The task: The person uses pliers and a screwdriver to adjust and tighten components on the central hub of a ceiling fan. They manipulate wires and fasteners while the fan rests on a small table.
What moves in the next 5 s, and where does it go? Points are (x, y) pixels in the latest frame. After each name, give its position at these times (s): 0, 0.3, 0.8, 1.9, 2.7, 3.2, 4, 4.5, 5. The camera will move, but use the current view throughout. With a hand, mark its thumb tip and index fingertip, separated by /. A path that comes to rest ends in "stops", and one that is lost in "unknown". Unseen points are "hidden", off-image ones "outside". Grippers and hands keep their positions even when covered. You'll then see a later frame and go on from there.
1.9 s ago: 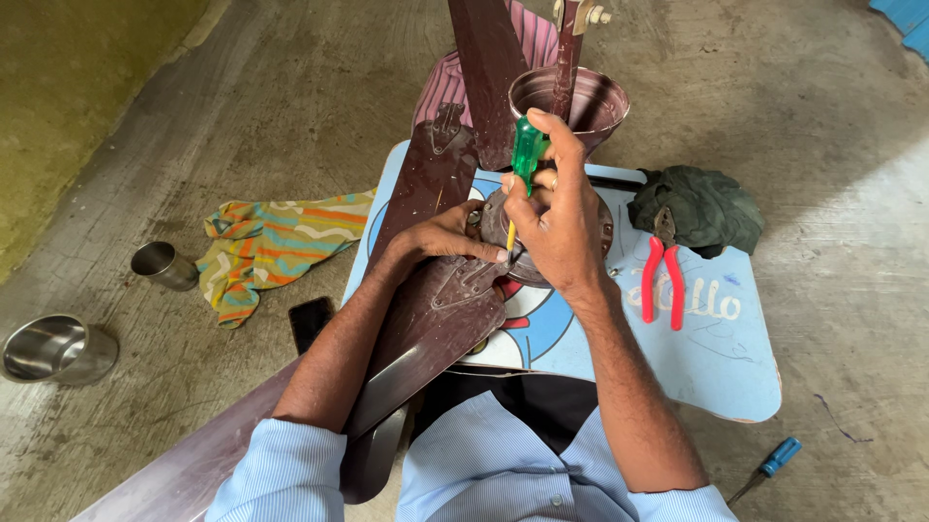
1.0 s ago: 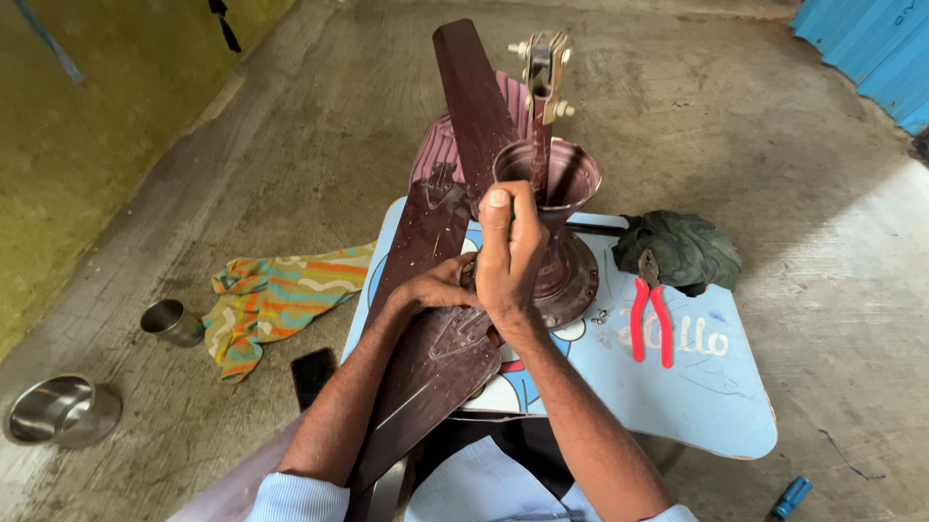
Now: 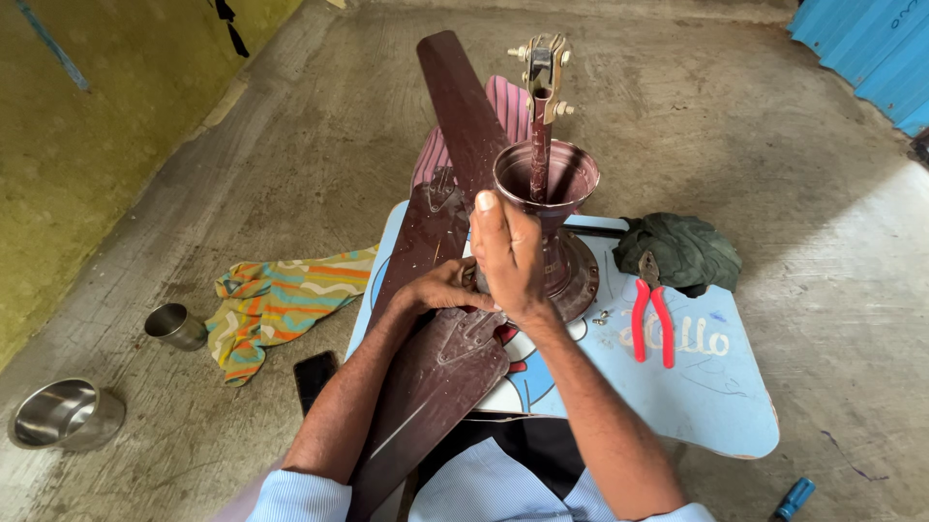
green-handled screwdriver with yellow shaft: hidden (494, 297) (501, 258) (506, 249) (505, 253) (503, 253) (512, 252) (525, 253) (515, 255)
maroon ceiling fan with downrod: (552, 258) (551, 261) (534, 257) (533, 261) (532, 268) (528, 270) (532, 272) (532, 275) (530, 283)
left hand: (491, 312)/(478, 263) (489, 311)/(485, 271) (494, 310)/(479, 260) (496, 311)/(496, 265) (496, 309)/(499, 271) (495, 309)/(500, 272) (495, 310)/(488, 263) stops
right hand: (490, 202)/(484, 244) (483, 207)/(482, 246) (487, 227)/(502, 199) (495, 220)/(490, 194) (494, 228)/(502, 195) (496, 236)/(493, 198) (505, 234)/(506, 192) (513, 232)/(530, 201) (519, 245)/(501, 199)

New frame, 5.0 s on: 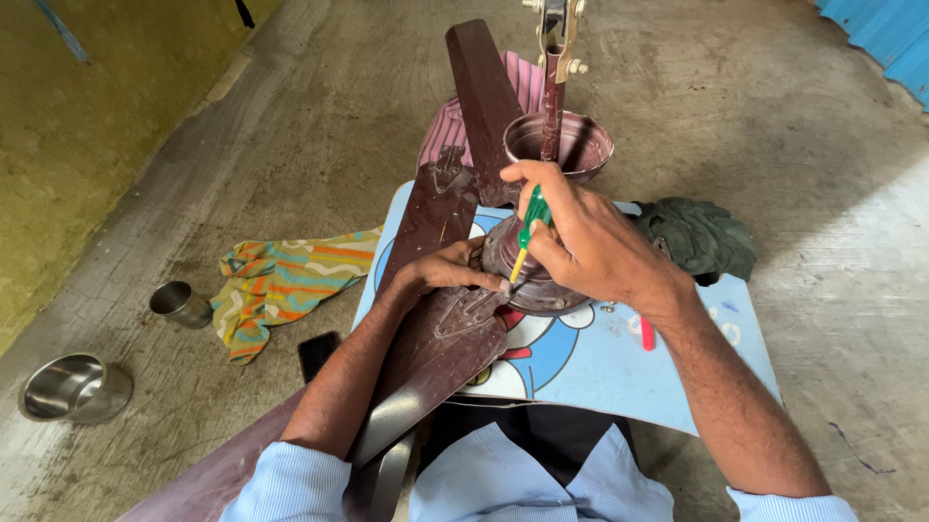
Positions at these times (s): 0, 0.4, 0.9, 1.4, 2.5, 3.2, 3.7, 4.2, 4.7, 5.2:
left hand: (504, 292)/(497, 247) (506, 283)/(494, 245) (506, 306)/(506, 287) (504, 305)/(498, 284) (512, 300)/(499, 284) (500, 302)/(505, 282) (509, 301)/(501, 286) (505, 301)/(502, 280) (508, 299)/(505, 286) (514, 295)/(506, 271)
right hand: (532, 226)/(515, 177) (514, 212)/(520, 176) (497, 215)/(498, 167) (499, 202)/(513, 187) (525, 211)/(509, 191) (531, 220)/(529, 202) (524, 221)/(537, 199) (541, 224)/(544, 200) (532, 221)/(535, 179) (516, 216)/(528, 179)

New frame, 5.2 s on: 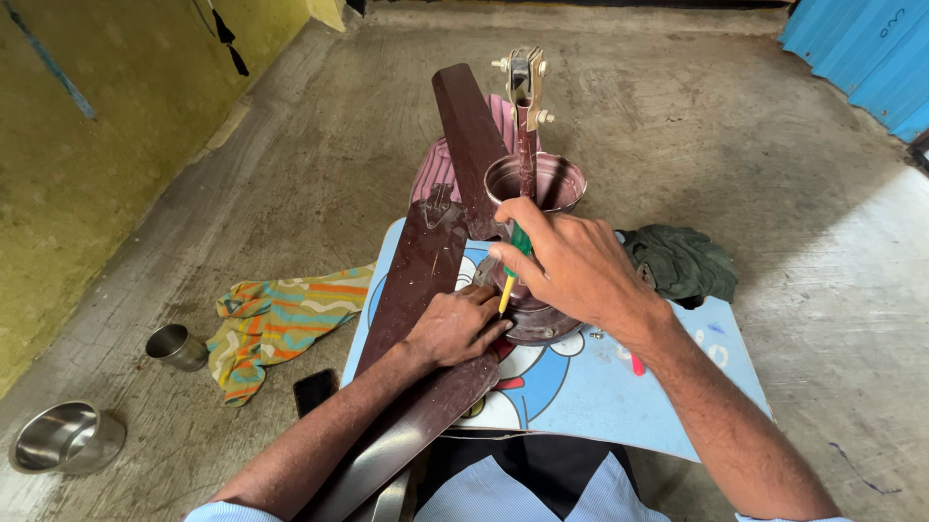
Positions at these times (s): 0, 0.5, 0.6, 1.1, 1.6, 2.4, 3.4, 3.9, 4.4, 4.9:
green-handled screwdriver with yellow shaft: (514, 267) (509, 271) (510, 270) (506, 268) (497, 267) (511, 262) (566, 302) (567, 291) (579, 296) (596, 301)
maroon ceiling fan with downrod: (531, 304) (529, 308) (529, 307) (529, 289) (527, 277) (529, 284) (524, 268) stops
small metal screw: hidden hidden hidden (498, 322) (498, 323) (498, 324) (524, 289) (531, 291) (548, 299) (561, 310)
left hand: (504, 328)/(495, 304) (497, 333)/(491, 320) (498, 333)/(490, 319) (487, 336)/(489, 316) (498, 334)/(487, 317) (493, 333)/(492, 320) (513, 287)/(523, 295) (526, 288)/(539, 299) (542, 295)/(556, 309) (558, 308)/(563, 321)
right hand: (498, 253)/(508, 218) (492, 264)/(506, 232) (488, 259)/(503, 223) (498, 258)/(510, 214) (477, 260)/(489, 224) (518, 243)/(541, 200) (529, 306)/(533, 300) (540, 295)/(540, 283) (563, 302)/(556, 295) (568, 312)/(568, 307)

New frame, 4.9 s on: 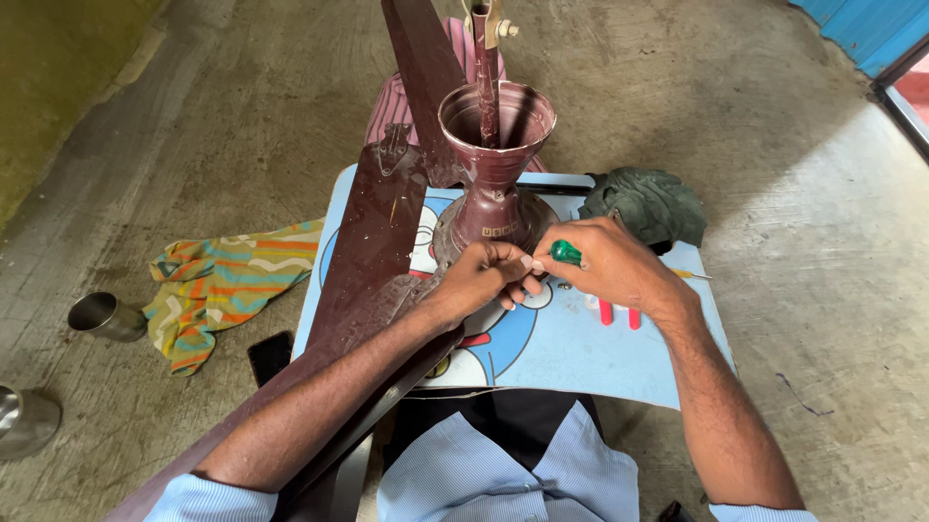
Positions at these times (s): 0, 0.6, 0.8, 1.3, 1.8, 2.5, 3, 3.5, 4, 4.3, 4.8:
green-handled screwdriver with yellow shaft: (569, 254) (657, 279) (656, 281) (654, 282) (593, 249) (463, 220) (433, 181) (431, 176) (427, 174) (435, 198) (439, 216)
small metal screw: (533, 264) (558, 265) (566, 265) (585, 265) stops
left hand: (529, 262)/(535, 275) (440, 255)/(447, 262) (454, 243)/(452, 221) (463, 267)/(453, 225) (453, 262)/(448, 250) (454, 272)/(444, 263) (452, 275)/(446, 264) (443, 276)/(445, 258) (449, 278)/(449, 262) (455, 277)/(444, 269) (456, 276)/(445, 269)
right hand: (540, 266)/(540, 261) (596, 261)/(591, 257) (591, 262)/(588, 259) (583, 251)/(586, 243) (636, 239)/(603, 230) (472, 194)/(458, 182) (414, 155)/(406, 137) (398, 142)/(418, 183) (395, 139)/(415, 187) (396, 141)/(423, 187) (420, 151)/(398, 143)

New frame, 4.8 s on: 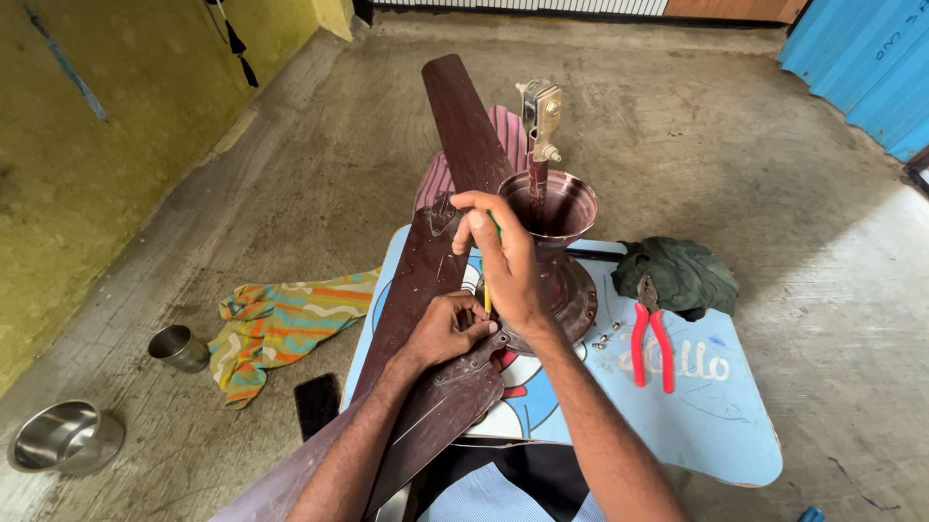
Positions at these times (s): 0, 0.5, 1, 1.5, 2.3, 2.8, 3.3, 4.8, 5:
green-handled screwdriver with yellow shaft: (489, 273) (482, 287) (488, 235) (488, 233) (481, 236) (485, 260) (494, 256) (489, 265) (484, 265)
right hand: (476, 217)/(456, 210) (457, 217)/(475, 255) (474, 222)/(461, 212) (464, 223)/(469, 209) (454, 230)/(467, 205) (471, 223)/(471, 203) (468, 232)/(481, 211) (470, 247)/(479, 212) (470, 242)/(469, 211)

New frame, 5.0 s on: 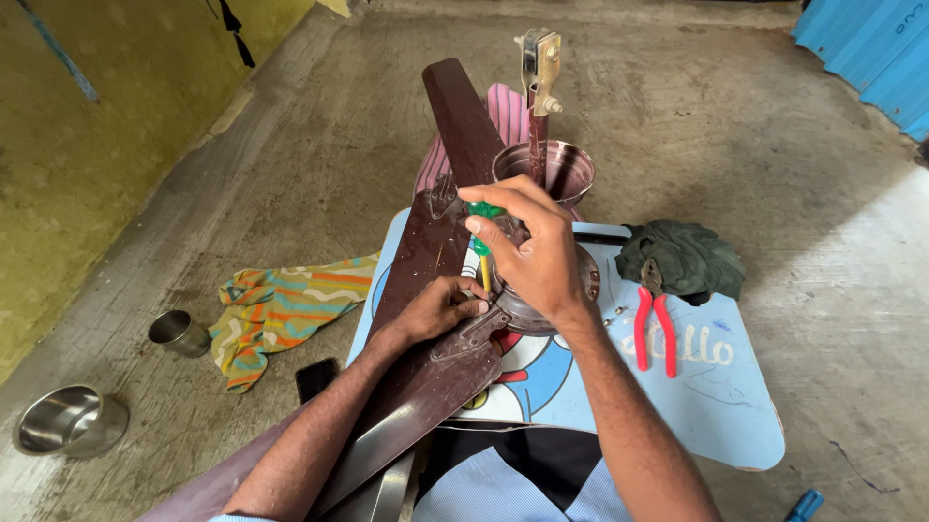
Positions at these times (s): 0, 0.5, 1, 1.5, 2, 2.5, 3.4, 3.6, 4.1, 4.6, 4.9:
green-handled screwdriver with yellow shaft: (482, 246) (493, 244) (489, 247) (487, 250) (497, 247) (500, 241) (500, 243) stops
right hand: (468, 223)/(468, 190) (484, 214)/(479, 188) (483, 214)/(478, 187) (480, 225)/(473, 199) (527, 206)/(493, 192) (492, 209)/(494, 180) (495, 218)/(496, 180) (481, 229)/(493, 191) (481, 225)/(497, 187) (483, 230)/(488, 200) (472, 234)/(488, 197)

